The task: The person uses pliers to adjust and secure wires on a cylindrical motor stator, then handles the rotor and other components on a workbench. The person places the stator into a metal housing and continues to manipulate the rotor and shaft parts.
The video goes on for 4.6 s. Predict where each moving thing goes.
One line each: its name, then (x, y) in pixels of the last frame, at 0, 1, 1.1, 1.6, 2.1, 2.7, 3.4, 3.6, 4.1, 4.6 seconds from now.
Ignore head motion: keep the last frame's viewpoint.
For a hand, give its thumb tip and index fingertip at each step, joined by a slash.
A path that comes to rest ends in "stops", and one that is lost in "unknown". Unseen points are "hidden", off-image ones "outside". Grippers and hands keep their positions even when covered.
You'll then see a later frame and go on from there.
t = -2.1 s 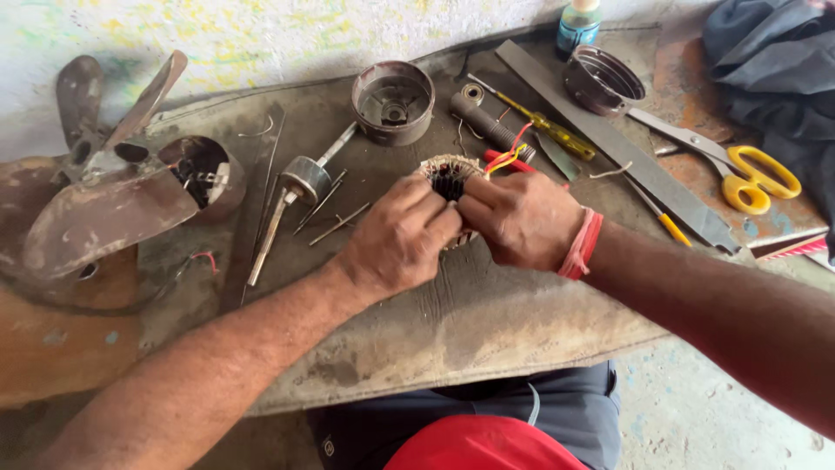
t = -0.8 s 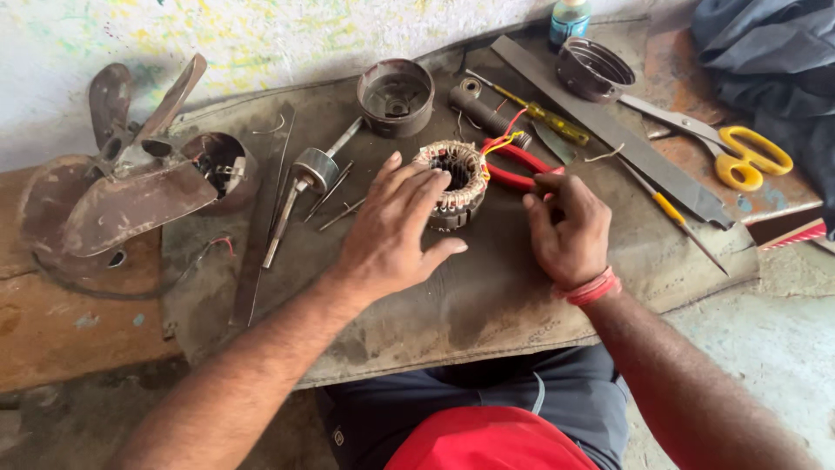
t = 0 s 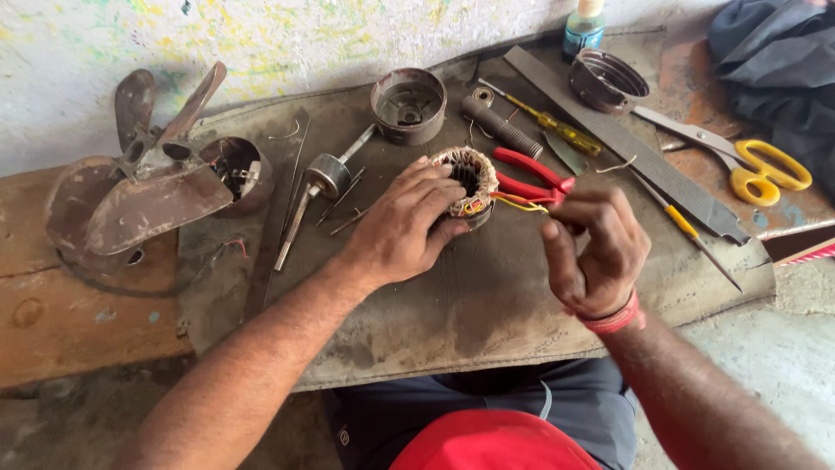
wound motor stator with red and yellow wires: (462, 188) (456, 185) (456, 190) (456, 184) (458, 183) (466, 180) (455, 181) (454, 178) (445, 175) (443, 179)
left hand: (466, 227)/(463, 192) (452, 215)/(449, 201) (464, 218)/(450, 201) (459, 215)/(466, 197) (471, 231)/(465, 191) (479, 226)/(470, 191) (471, 212)/(464, 195) (471, 210)/(466, 185) (464, 200)/(451, 157) (463, 198)/(450, 166)
right hand: (548, 214)/(559, 206) (489, 221)/(480, 202) (490, 225)/(479, 204) (483, 212)/(474, 189) (496, 214)/(499, 168) (508, 233)/(507, 220) (531, 188)/(530, 175) (490, 196)/(475, 177) (483, 198)/(461, 186) (475, 203)/(459, 184)

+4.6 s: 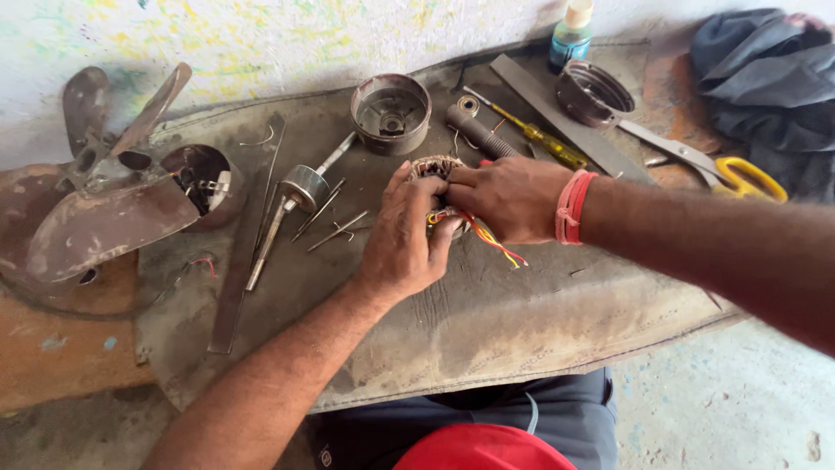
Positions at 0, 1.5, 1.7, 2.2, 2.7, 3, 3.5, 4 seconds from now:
wound motor stator with red and yellow wires: (438, 195) (451, 200) (448, 192) (451, 201) (453, 201) (452, 195) (446, 200) (454, 204)
left hand: (459, 217)/(447, 183) (446, 230)/(452, 209) (440, 227)/(437, 216) (442, 226)/(438, 216) (441, 158)/(419, 132) (439, 177)/(429, 145) (429, 178)/(394, 184) (422, 187)/(417, 186)
right hand: (471, 220)/(454, 200) (455, 230)/(464, 213) (466, 230)/(464, 216) (449, 230)/(461, 214) (465, 183)/(497, 194) (467, 185)/(496, 193) (454, 175)/(485, 171) (461, 179)/(491, 176)

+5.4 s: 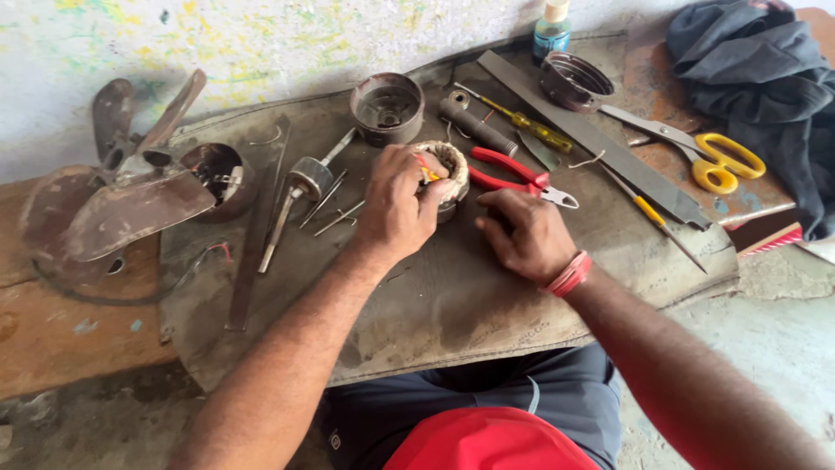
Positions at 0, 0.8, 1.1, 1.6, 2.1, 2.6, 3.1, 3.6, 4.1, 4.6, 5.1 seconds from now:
wound motor stator with red and yellow wires: (438, 179) (434, 181) (433, 180) (434, 179) (434, 179) (434, 179) (434, 179) (434, 179) (428, 150) (417, 147) (416, 155)
shallow brown motor end cover: (575, 82) (557, 70) (527, 120) (519, 144) (530, 135) (456, 53) (395, 84) (388, 83) (382, 84) (382, 84) (376, 89)
left hand: (446, 183)/(439, 174) (442, 180)/(433, 174) (443, 182)/(432, 175) (442, 184)/(432, 177) (415, 181)/(422, 162) (460, 91)/(418, 7) (399, 128)/(395, 54) (398, 132)/(382, 56) (368, 128)/(350, 79) (362, 148)/(358, 95) (376, 116)/(346, 65)
right hand: (483, 221)/(486, 201) (553, 120)/(569, 101) (551, 164)/(545, 149) (540, 183)/(535, 169) (524, 188)/(545, 169) (449, 119)/(447, 98) (485, 211)/(493, 173) (454, 229)/(485, 149) (410, 193)/(439, 128) (402, 188)/(428, 133) (409, 201)/(429, 110)

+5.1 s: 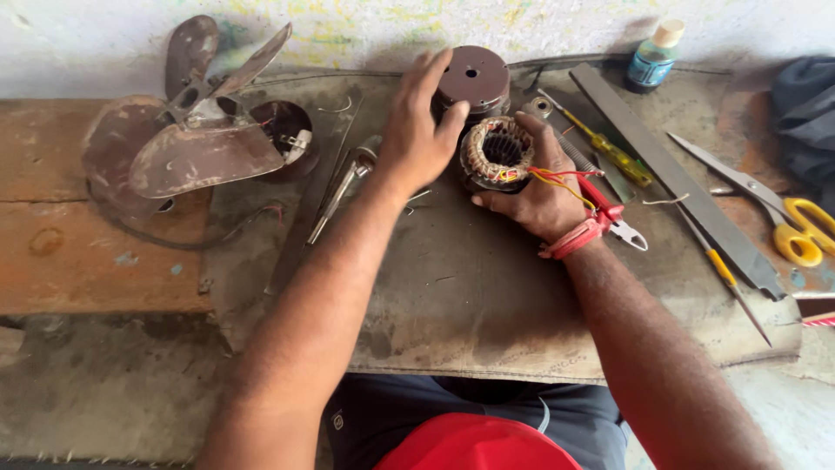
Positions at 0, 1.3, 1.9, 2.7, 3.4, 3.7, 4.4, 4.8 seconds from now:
wound motor stator with red and yellow wires: (497, 157) (498, 152) (519, 148) (511, 143) (536, 138) stops
left hand: (461, 107)/(445, 47) (485, 81)/(469, 31) (542, 144)/(502, 83) (465, 137)/(473, 50) (470, 116)/(479, 80) (472, 121)/(466, 78) (475, 127)/(458, 75) (477, 126)/(458, 73)
right hand: (478, 203)/(525, 112) (483, 204)/(536, 105) (483, 200)/(538, 101) (494, 179)/(534, 102) (561, 143)/(555, 100) (567, 131)/(559, 97) (558, 131)/(566, 97) (553, 133)/(565, 101)

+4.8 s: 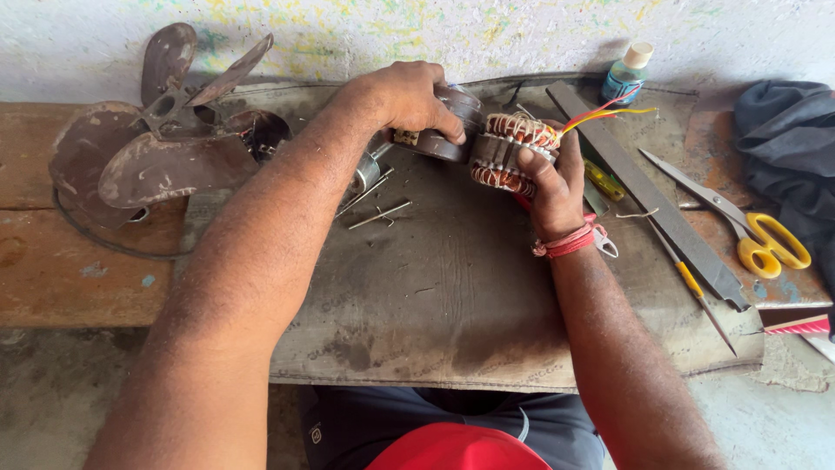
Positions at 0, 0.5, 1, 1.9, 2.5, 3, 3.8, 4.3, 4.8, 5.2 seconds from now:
wound motor stator with red and yellow wires: (514, 154) (514, 157) (513, 159) (513, 159) (491, 173) (480, 208) stops
shallow brown motor end cover: (453, 107) (455, 107) (455, 110) (454, 109) (449, 103) (455, 102) (455, 78) (501, 83) (469, 72) (417, 91)
deep brown motor housing cup: (442, 136) (446, 138) (446, 141) (445, 141) (446, 134) (459, 128) (487, 109) (534, 96) (549, 88) (571, 87)
left hand: (456, 145)/(438, 93) (455, 148)/(437, 96) (455, 152)/(438, 99) (456, 153)/(438, 98) (454, 136)/(436, 80) (468, 160)/(442, 80) (488, 97)/(441, 31) (516, 104)/(485, 40) (490, 76)/(457, 28) (457, 137)/(420, 61)
right hand: (529, 154)/(540, 123) (530, 158)/(538, 125) (527, 162)/(538, 126) (530, 160)/(538, 126) (473, 216)/(520, 160) (475, 253)/(511, 196) (531, 219)/(543, 161) (510, 136)/(548, 50) (563, 110)/(564, 50) (652, 77)/(578, 46)

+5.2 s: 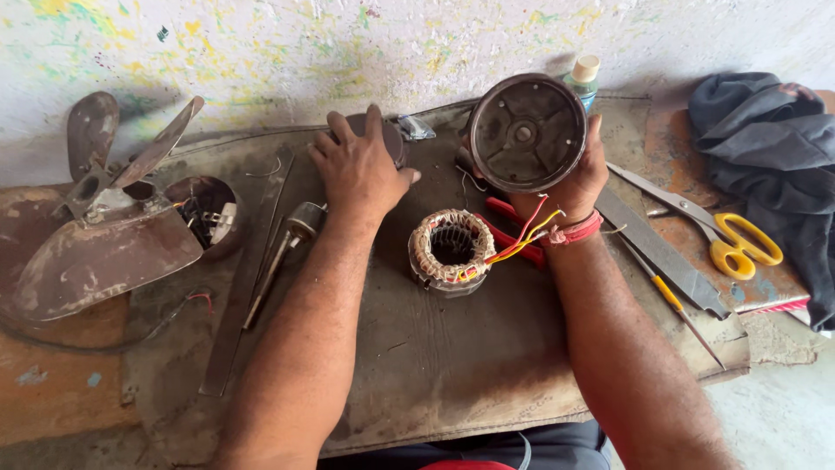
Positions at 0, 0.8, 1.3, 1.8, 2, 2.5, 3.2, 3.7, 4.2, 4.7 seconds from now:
shallow brown motor end cover: (369, 138) hidden hidden (359, 161) stops
deep brown motor housing cup: (526, 133) (418, 126) (426, 164) stops
left hand: (418, 180)/(369, 107) (380, 115)/(379, 117) (411, 141)/(379, 135) (436, 231)/(434, 229) (441, 235)/(439, 231) (454, 235)/(444, 221) (436, 242)/(424, 222) (431, 239)/(421, 228) (432, 234)/(417, 219) (454, 313)/(454, 273)
right hand: (606, 121)/(528, 89) (560, 128)/(483, 136) (502, 148)/(481, 153) (494, 153)/(475, 163) (493, 155)/(475, 164) (486, 169)/(472, 173) (463, 237)/(466, 225) (449, 236)/(461, 227) (455, 235)/(459, 218) (471, 312)/(465, 280)

